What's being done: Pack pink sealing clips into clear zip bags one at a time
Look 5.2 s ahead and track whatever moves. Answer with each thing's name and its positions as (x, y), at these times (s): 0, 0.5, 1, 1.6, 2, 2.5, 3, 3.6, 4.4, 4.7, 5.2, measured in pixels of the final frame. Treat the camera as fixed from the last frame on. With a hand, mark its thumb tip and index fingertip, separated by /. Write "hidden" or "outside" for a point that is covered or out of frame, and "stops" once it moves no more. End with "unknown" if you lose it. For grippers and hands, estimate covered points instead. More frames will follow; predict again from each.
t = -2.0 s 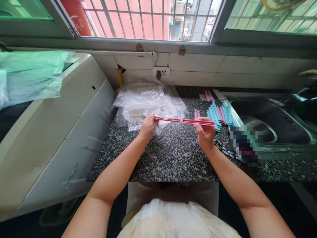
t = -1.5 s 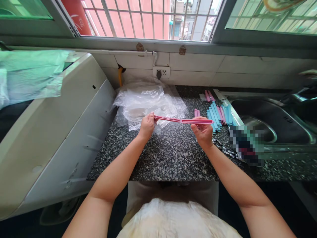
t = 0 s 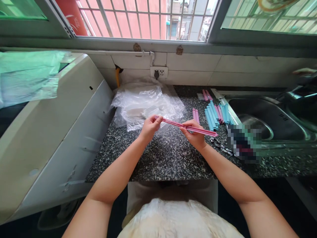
small clear zip bag: (163, 128) (164, 127) (165, 127) (169, 127) (170, 129) stops
left hand: (164, 117)/(160, 122) (165, 118)/(162, 121) (166, 119)/(163, 121) (169, 122)/(165, 124) stops
right hand: (181, 127)/(182, 127) (181, 126)/(183, 126) (182, 126)/(184, 126) (186, 122)/(187, 121) (181, 126)/(182, 125) (180, 127)/(182, 125) (180, 128)/(182, 127) (179, 129)/(181, 128) (178, 130)/(180, 125) stops

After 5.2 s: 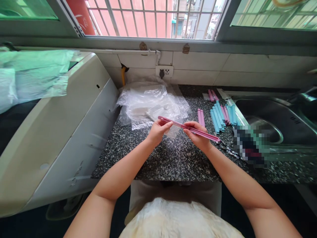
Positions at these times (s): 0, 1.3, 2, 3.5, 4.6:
pink sealing clip: (188, 128) (186, 127) (185, 124) (177, 125) (177, 127)
left hand: (174, 123)/(171, 124) (175, 124)/(172, 128) (173, 121)/(169, 123) (176, 124)/(172, 126) (178, 129)/(173, 131)

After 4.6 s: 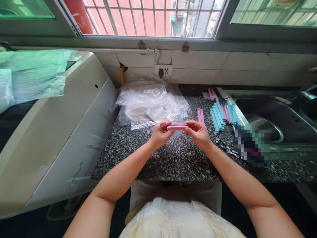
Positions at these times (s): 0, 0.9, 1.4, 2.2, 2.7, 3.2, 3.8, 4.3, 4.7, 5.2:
left hand: (178, 129)/(173, 131) (177, 127)/(174, 131) (176, 125)/(175, 127) (175, 126)/(173, 128) (174, 128)/(171, 131) (173, 127)/(171, 130) stops

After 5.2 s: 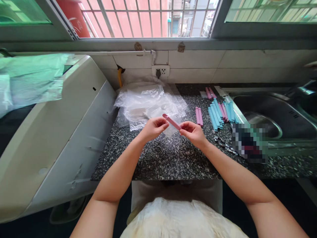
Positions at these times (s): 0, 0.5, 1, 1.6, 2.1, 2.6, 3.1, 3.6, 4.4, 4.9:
small clear zip bag: (170, 130) (171, 129) (169, 130) (169, 131) (170, 133) (171, 134) stops
right hand: (178, 131)/(180, 127) (178, 131)/(179, 127) (177, 132)/(179, 129) (176, 134)/(177, 131) (176, 132)/(177, 132) stops

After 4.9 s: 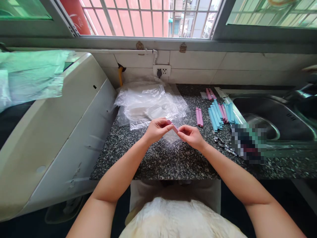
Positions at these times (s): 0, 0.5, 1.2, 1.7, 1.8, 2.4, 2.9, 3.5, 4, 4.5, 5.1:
pink sealing clip: (174, 128) (174, 128) (176, 123) (179, 121) (177, 124) (173, 119) (174, 121) (177, 121) (190, 103) (210, 89) (213, 90)
small clear zip bag: (171, 136) (171, 136) (174, 132) (177, 129) (176, 132) (170, 127) (172, 128) (175, 128) (187, 111) (205, 94) (209, 94)
left hand: (174, 126)/(172, 128) (174, 125)/(172, 128) (175, 125)/(173, 127) (176, 128)/(173, 130) (176, 127)/(174, 127) (169, 118)/(166, 120) (170, 118)/(166, 121) (175, 123)/(172, 124) (184, 110)/(182, 113) (201, 93)/(201, 96) (205, 91)/(204, 92)
right hand: (176, 133)/(178, 134) (176, 132)/(178, 134) (181, 127)/(182, 130) (183, 126)/(185, 128) (181, 127)/(183, 130) (175, 134)/(176, 133) (178, 131)/(179, 129) (182, 126)/(183, 125) (195, 111)/(194, 111) (213, 93)/(214, 96) (213, 93)/(216, 94)

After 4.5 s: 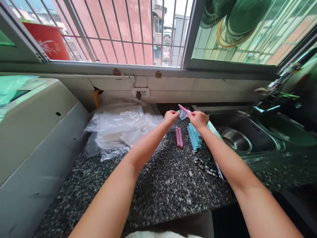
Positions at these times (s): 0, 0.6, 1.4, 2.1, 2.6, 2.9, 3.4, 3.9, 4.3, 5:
small clear zip bag: (133, 137) (133, 137) (133, 137) (133, 137) (133, 137) (133, 137) (139, 142) (141, 144) (143, 147) (149, 150)
left hand: (179, 114)/(179, 117) (183, 110)/(183, 111) (182, 112)/(181, 112) (167, 119)/(167, 119) (133, 135)/(134, 136) (136, 139)/(136, 135) (137, 138)/(135, 139) (140, 138)/(141, 140) (141, 140)/(139, 143) (142, 143)/(141, 146)
right hand: (189, 113)/(190, 115) (190, 112)/(194, 113) (187, 112)/(192, 113) (179, 115)/(182, 117) (149, 138)/(152, 138) (144, 142)/(149, 137) (143, 144)/(150, 137) (145, 143)/(151, 136) (152, 145)/(154, 141) (159, 147)/(160, 151)

